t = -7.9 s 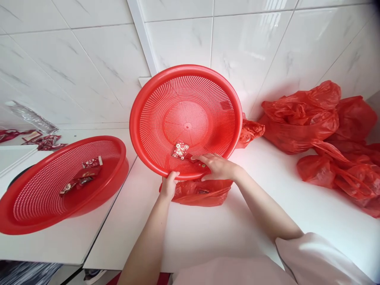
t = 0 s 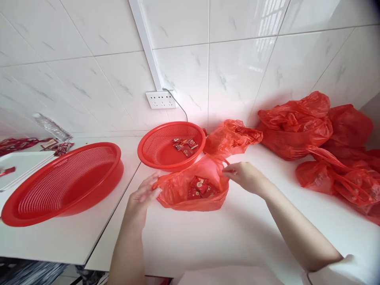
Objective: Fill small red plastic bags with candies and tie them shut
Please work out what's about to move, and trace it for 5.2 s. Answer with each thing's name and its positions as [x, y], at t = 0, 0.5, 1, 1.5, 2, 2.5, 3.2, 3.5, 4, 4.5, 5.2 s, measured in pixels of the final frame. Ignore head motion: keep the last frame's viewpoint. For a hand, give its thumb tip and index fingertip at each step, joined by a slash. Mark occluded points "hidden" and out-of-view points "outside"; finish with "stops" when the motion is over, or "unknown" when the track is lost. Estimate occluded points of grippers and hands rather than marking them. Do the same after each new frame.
red plastic bag: [193, 187] [195, 198] [187, 187] [189, 183] [197, 182] [196, 180] [196, 165] [208, 184] [225, 187] outside [356, 170]
left hand: [159, 188]/[161, 183] [203, 168]/[199, 164] [184, 149]/[198, 156] [198, 167]/[206, 158] [191, 167]/[202, 163] [195, 170]/[207, 163] [158, 156]/[153, 175] [185, 167]/[184, 180] [190, 176]/[191, 175] [190, 174]/[190, 174] [191, 174]/[191, 177]
right hand: [227, 172]/[223, 173] [200, 153]/[186, 154] [210, 156]/[207, 156] [207, 165]/[201, 165] [201, 159]/[194, 155] [216, 148]/[212, 140] [261, 125]/[255, 133] [236, 132]/[237, 141] [236, 178]/[229, 178] [375, 142]/outside [233, 146]/[238, 135]

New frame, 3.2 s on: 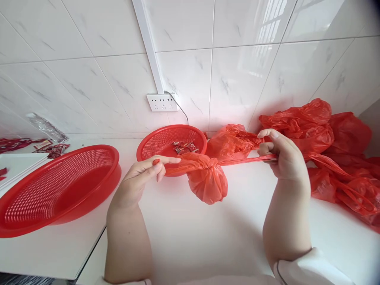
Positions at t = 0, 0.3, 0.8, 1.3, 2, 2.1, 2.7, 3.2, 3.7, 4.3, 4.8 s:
red plastic bag: [207, 179] [217, 198] [229, 196] outside [368, 181] stops
left hand: [161, 163]/[155, 183] [188, 174]/[187, 188] [194, 184]/[194, 183] [194, 182]/[193, 182] [195, 182]/[194, 185] [194, 182]/[193, 184] [195, 181]/[195, 183] [195, 181]/[195, 183] [195, 182]/[195, 184] [197, 183]/[197, 184] [188, 154]/[187, 143]
right hand: [269, 132]/[261, 141] [242, 139]/[242, 148] [239, 185]/[232, 185] outside [235, 151]/[240, 140] [234, 149]/[239, 143] [232, 140]/[234, 137] [241, 127]/[231, 130] [242, 140]/[246, 138] [251, 134]/[248, 134] [223, 167]/[228, 173]

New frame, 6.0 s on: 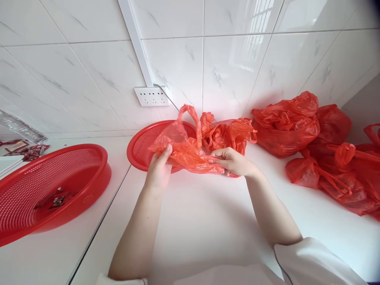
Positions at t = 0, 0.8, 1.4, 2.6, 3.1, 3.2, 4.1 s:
red plastic colander basket: [159, 144] [159, 144] [159, 144] [159, 144] [159, 144] [159, 144] [161, 153]
red plastic bag: [187, 149] [203, 175] [206, 183] [199, 191] [197, 193] [196, 193] [197, 203]
left hand: [172, 144]/[179, 142] [163, 168]/[167, 164] [197, 170]/[192, 178] [176, 198]/[179, 188] [183, 204]/[184, 191] [178, 205]/[186, 188] [166, 172]/[167, 171]
right hand: [209, 163]/[214, 167] [228, 150]/[223, 163] [212, 172]/[206, 176] unknown

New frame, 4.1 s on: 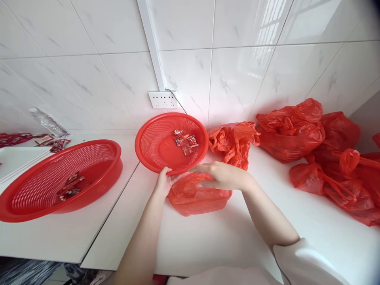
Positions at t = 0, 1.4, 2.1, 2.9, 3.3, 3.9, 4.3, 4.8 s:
red plastic colander basket: [172, 143] [178, 134] [180, 133] [185, 134] [181, 132] [185, 133] [182, 132] [193, 135]
red candy packet: hidden [194, 166] [210, 191] stops
red and white candy packet: hidden [194, 159] [194, 159] [199, 170] [199, 168] [199, 188] stops
red and white candy packet: hidden [190, 149] [190, 149] [190, 149] [190, 149] [190, 149] [190, 149] [196, 166]
left hand: [172, 168]/[173, 167] [174, 172]/[176, 169] [173, 172]/[175, 169] [174, 174]/[175, 170] [173, 173]/[175, 169] [175, 174]/[176, 170] [174, 173]/[175, 170] [178, 175]/[181, 173]
right hand: [201, 185]/[188, 173] [198, 165]/[199, 166] [211, 163]/[202, 153] [198, 175]/[191, 168] [198, 166]/[201, 168] [196, 178]/[191, 170] [197, 170]/[191, 172] [197, 170]/[194, 169]

